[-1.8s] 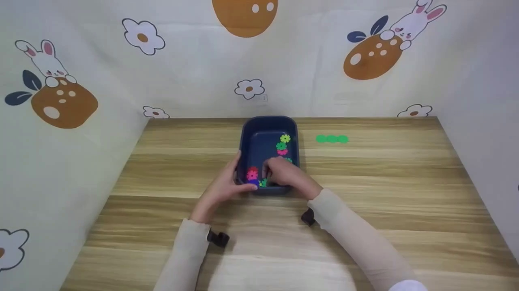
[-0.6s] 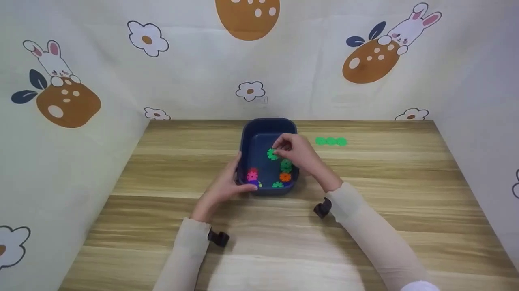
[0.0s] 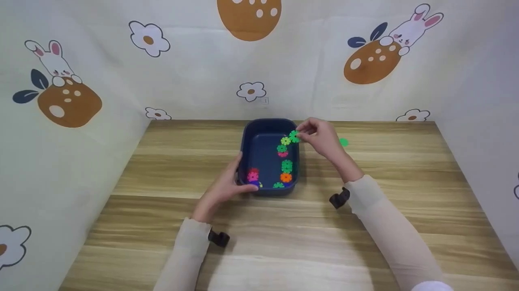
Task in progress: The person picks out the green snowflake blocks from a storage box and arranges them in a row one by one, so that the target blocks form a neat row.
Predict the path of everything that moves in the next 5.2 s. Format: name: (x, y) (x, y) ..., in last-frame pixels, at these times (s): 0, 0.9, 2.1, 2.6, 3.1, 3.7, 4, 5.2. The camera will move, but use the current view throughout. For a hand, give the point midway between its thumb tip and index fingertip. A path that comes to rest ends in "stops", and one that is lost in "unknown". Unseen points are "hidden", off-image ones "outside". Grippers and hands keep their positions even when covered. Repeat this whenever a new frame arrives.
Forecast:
green snowflake block: (294, 137) (333, 124) (356, 142) stops
green snowflake block: (282, 149) (282, 149) (282, 149) (282, 149) (282, 149) (282, 149) (282, 149) (264, 169)
pink snowflake block: (283, 154) (283, 154) (283, 154) (283, 154) (283, 154) (283, 154) (283, 154) (260, 166)
right hand: (294, 135) (333, 122) (357, 142) (356, 144) (348, 136) (301, 132) (278, 138) (262, 171)

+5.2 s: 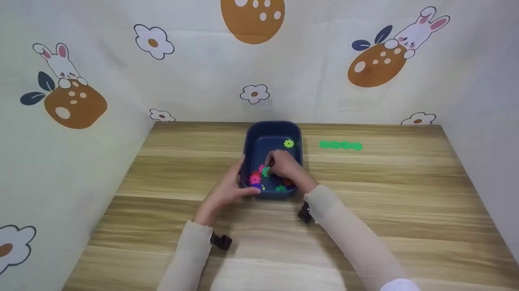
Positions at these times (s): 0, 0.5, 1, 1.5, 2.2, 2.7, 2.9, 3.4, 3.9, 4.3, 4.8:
green snowflake block: (267, 171) (263, 159) (298, 134) (366, 141) (368, 148) stops
green snowflake block: (290, 167) (290, 167) (290, 167) (290, 167) (290, 167) (290, 167) (290, 167) (290, 167) (290, 167) (280, 176) (269, 187)
right hand: (264, 173) (262, 157) (300, 132) (363, 139) (370, 147) (366, 141) (358, 140) (322, 142) (285, 149) (265, 158) (264, 177)

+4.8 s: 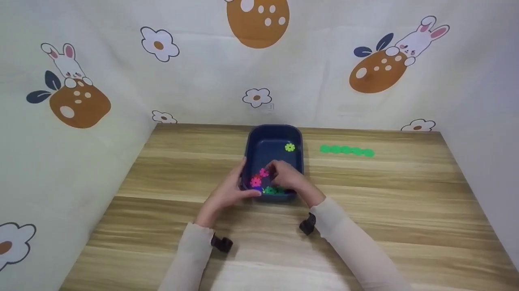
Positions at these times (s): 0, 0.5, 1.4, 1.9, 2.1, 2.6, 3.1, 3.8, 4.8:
green snowflake block: (269, 190) (270, 182) (271, 167) (355, 142) (375, 148) (378, 155) stops
green snowflake block: (292, 178) (292, 178) (292, 178) (292, 178) (292, 178) (292, 178) (292, 178) (292, 178) (275, 185)
right hand: (265, 180) (262, 194) (271, 166) (354, 143) (375, 147) (380, 156) (379, 151) (311, 150) (266, 195)

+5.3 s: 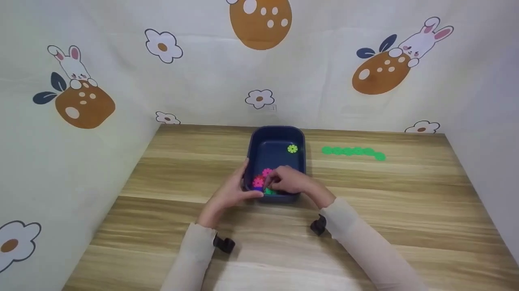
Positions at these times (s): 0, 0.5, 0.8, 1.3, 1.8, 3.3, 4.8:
green snowflake block: (268, 190) (267, 182) (271, 169) (314, 146) (378, 151) hidden (390, 160)
right hand: (265, 190) (263, 185) (266, 171) (313, 145) (377, 151) (365, 146) (268, 197)

